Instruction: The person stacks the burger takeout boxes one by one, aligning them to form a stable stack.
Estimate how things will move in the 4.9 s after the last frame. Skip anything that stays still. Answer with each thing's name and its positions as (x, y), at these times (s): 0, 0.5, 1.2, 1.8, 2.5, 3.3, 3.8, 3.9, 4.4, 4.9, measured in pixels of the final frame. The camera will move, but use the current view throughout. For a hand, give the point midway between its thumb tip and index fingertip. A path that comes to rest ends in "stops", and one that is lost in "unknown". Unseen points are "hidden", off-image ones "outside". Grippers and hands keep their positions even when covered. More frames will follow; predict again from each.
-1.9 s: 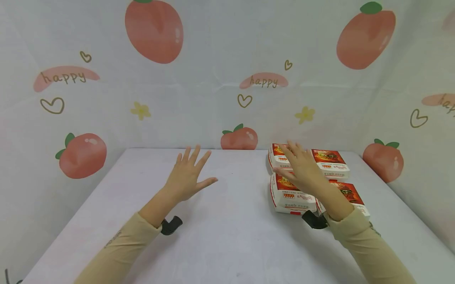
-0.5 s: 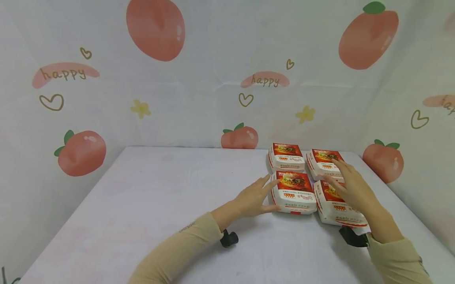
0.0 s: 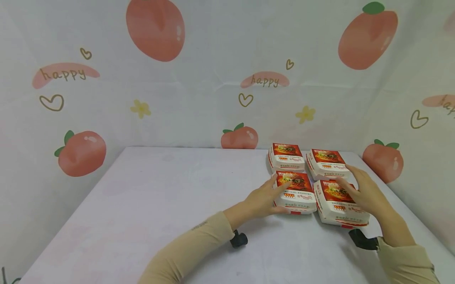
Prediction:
red and white burger box: (294, 192) (294, 193) (290, 192) (275, 190) (245, 195) (234, 200) stops
left hand: (290, 197) (290, 197) (285, 195) (269, 195) (237, 201) (225, 207) (222, 202) stops
right hand: (341, 173) (346, 177) (347, 193) (345, 199) (345, 198) (345, 199) (345, 200) (344, 200) (344, 198) (340, 193)

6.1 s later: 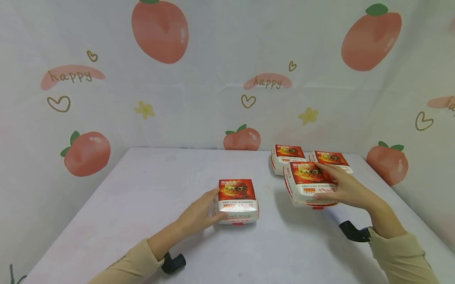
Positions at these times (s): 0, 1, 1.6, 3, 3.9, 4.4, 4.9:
red and white burger box: (311, 184) (293, 180) (281, 178) (254, 182) (244, 185) (241, 185) (239, 186)
right hand: (314, 180) (296, 177) (285, 175) (256, 179) (244, 181) (241, 182) (239, 183)

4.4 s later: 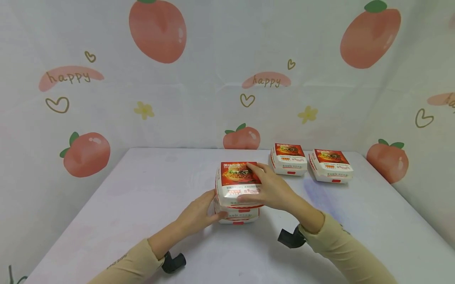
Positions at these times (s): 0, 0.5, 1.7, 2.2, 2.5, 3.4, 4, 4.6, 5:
right hand: (240, 181) (239, 182) (239, 182) (248, 175) (261, 171) (292, 163) (320, 157) (345, 159) (349, 165)

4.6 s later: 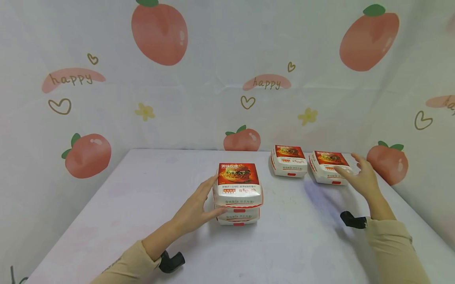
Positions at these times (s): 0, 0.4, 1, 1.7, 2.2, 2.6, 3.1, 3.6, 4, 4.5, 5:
red and white burger box: (330, 167) (330, 167) (330, 167) (331, 167) (332, 166) (333, 164) (334, 162) (333, 158) (330, 153) (328, 149) (324, 146)

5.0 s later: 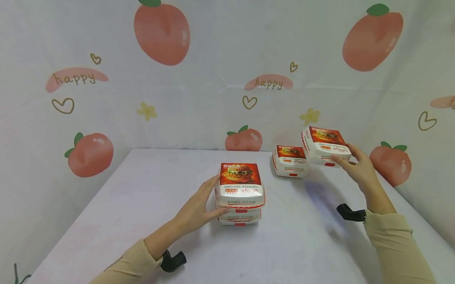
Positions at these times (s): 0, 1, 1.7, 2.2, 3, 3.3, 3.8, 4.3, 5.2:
red and white burger box: (326, 147) (312, 143) (303, 143) (292, 147) (278, 150) (272, 152) (264, 156) (259, 158) (249, 163)
right hand: (340, 148) (327, 144) (319, 144) (308, 146) (293, 151) (288, 153) (280, 158) (275, 160) (265, 166)

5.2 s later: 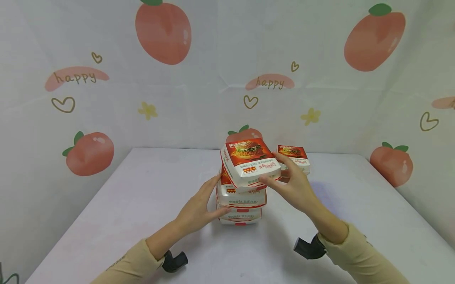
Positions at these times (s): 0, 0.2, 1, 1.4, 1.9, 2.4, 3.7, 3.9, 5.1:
right hand: (266, 166) (265, 166) (267, 167) (265, 169) (264, 170) (264, 171) (265, 171) (265, 170) (284, 162)

